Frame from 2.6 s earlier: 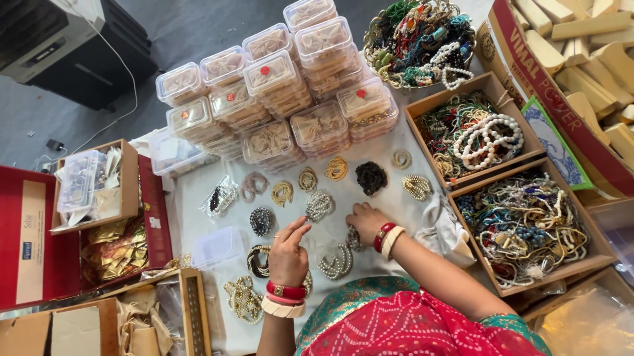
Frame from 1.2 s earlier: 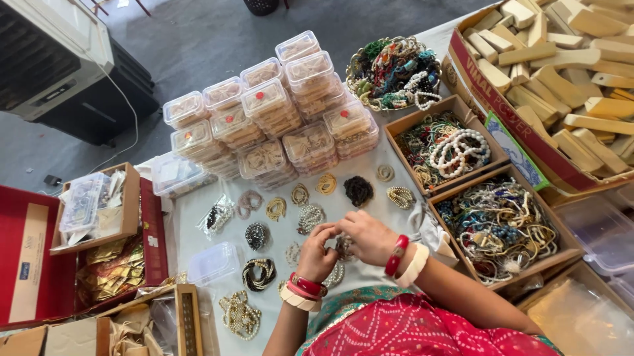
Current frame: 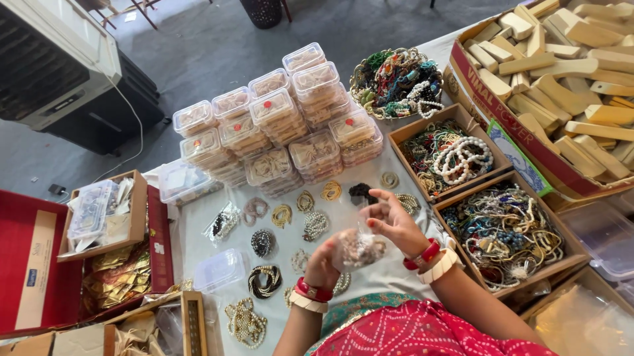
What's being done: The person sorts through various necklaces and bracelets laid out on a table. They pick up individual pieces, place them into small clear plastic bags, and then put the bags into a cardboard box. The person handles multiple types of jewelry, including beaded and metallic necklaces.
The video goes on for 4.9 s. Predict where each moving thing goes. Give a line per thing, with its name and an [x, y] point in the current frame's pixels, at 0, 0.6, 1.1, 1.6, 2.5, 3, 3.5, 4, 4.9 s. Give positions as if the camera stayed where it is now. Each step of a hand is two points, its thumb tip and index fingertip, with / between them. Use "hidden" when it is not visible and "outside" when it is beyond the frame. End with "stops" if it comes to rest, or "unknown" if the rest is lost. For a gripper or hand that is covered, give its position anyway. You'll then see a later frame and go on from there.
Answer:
grey-brown beaded necklace: [359, 248] [353, 237] [341, 241] [351, 242] [346, 242] [352, 241] [352, 223] [343, 226] [299, 215]
small clear plastic bag: [357, 247] [342, 219] [337, 231] [340, 235] [340, 223] [345, 224] [352, 211] [341, 225] [297, 214]
left hand: [334, 250]/[354, 234] [336, 235]/[340, 217] [323, 229]/[319, 226] [336, 232]/[328, 218] [325, 230]/[313, 217] [325, 231]/[333, 226] [334, 232]/[332, 217] [330, 237]/[317, 215] [285, 228]/[281, 223]
right hand: [370, 222]/[369, 199] [364, 238]/[361, 230] [358, 235]/[353, 228] [362, 227]/[356, 228] [367, 224]/[365, 218] [369, 228]/[363, 219] [374, 217]/[367, 206] [360, 212]/[360, 206] [354, 223]/[354, 205]

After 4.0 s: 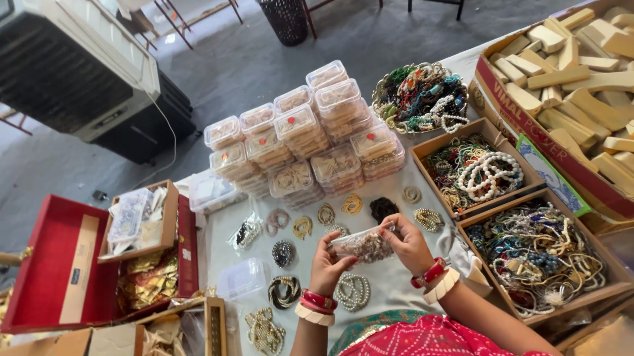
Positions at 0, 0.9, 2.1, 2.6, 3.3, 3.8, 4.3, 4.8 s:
grey-brown beaded necklace: [365, 247] [319, 231] hidden hidden hidden hidden [252, 240] [252, 240]
small clear plastic bag: [363, 245] [317, 230] hidden hidden hidden hidden [251, 238] [251, 238]
small clear plastic bag: hidden hidden hidden hidden hidden outside [530, 264] [391, 243]
left hand: [352, 257]/[339, 233] [307, 244]/[304, 239] [251, 241]/[231, 236] unknown
right hand: [382, 232]/[383, 226] [377, 243]/[377, 224] [380, 224]/[380, 210] outside outside [633, 334]/outside [599, 281]/[575, 275] [434, 224]/[422, 227]

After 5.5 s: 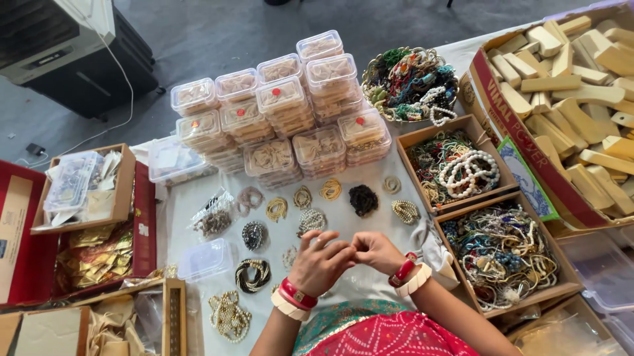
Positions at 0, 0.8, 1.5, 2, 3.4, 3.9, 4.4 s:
black beaded necklace: [363, 200] [356, 195] [355, 213] [350, 211] [349, 231] [358, 229] [354, 222]
small clear plastic bag: [349, 253] [328, 263] [328, 259] [324, 261] [341, 236] [352, 234] [359, 224]
left hand: [353, 262]/[354, 249] [333, 256]/[334, 255] [324, 251]/[330, 249] [328, 252]/[322, 248] [336, 243]/[344, 241] [345, 235]/[353, 232] [342, 229]/[351, 226]
right hand: [349, 252]/[357, 254] [360, 202]/[362, 184] [356, 218]/[358, 202] [349, 211]/[352, 197] [351, 235]/[349, 220] [353, 241]/[348, 210] [358, 235]/[362, 201]

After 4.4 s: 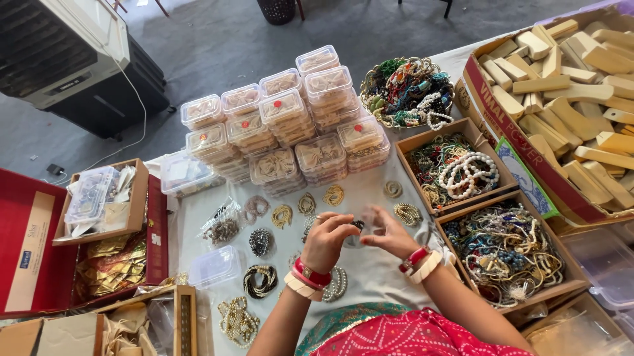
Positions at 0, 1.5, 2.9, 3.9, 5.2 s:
black beaded necklace: [358, 225] [346, 234] [348, 234] [234, 227] [220, 196]
small clear plastic bag: [363, 227] [344, 208] [348, 232] [230, 222] [220, 193]
left hand: [345, 232]/[354, 229] [341, 233]/[332, 213] [338, 243]/[331, 227] [233, 231]/[221, 229] [221, 199]/[213, 193]
right hand: [363, 239]/[366, 206] [358, 226]/[357, 212] [365, 229]/[362, 223] [385, 225]/[384, 217] [387, 220]/[386, 214]

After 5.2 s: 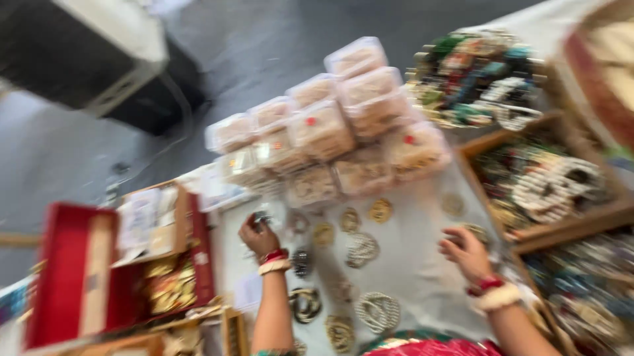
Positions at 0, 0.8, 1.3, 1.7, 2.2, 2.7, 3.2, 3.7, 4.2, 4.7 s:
small clear plastic bag: hidden hidden outside [555, 346] [441, 292] [426, 282] [443, 302] [445, 297] [380, 291] [350, 286]
left hand: [262, 220]/[253, 215] [378, 256]/[380, 257] [395, 269]/[396, 267] [444, 299]/[441, 275] [413, 276]/[416, 276] [412, 291]/[400, 286] [473, 328]/[446, 305] [441, 308]/[437, 301] [364, 286]/[368, 281] [345, 276]/[338, 264]
right hand: [445, 241]/[444, 232] outside outside [630, 335]/[623, 334] [468, 299]/[467, 278] [460, 278]/[453, 251] [444, 283]/[453, 252] [448, 284]/[441, 261] [396, 263]/[394, 254] [367, 266]/[360, 249]

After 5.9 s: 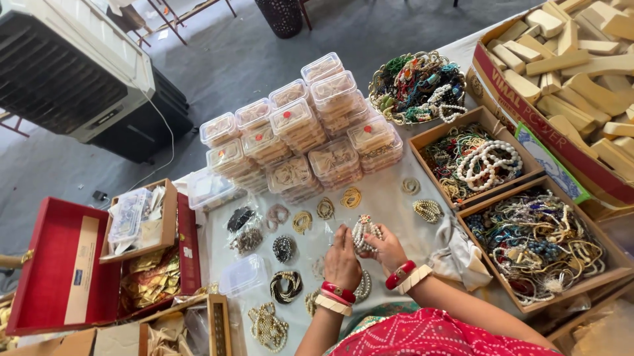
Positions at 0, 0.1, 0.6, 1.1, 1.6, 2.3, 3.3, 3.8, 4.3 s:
white pearl necklace with pendant: [366, 234] [367, 234] [361, 235] [363, 231] [364, 259] [365, 243] [357, 238] stops
small clear plastic bag: [339, 239] [342, 238] [357, 238] [362, 235] [366, 249] [365, 228] [356, 232] [363, 241] [359, 235]
left hand: [351, 255]/[348, 229] [353, 257]/[347, 228] [363, 255]/[349, 227] [359, 247]/[351, 216] [355, 256]/[366, 228] [353, 241]/[352, 224] [349, 239]/[352, 224] [360, 241]/[352, 223] [345, 241]/[344, 230]
right hand: [368, 234]/[365, 229] [368, 234]/[365, 226] [365, 249]/[352, 232] [374, 245]/[374, 220] [396, 251]/[376, 228] [387, 231]/[386, 219] [382, 237]/[377, 230] [379, 242]/[380, 240] [382, 229]/[376, 231]

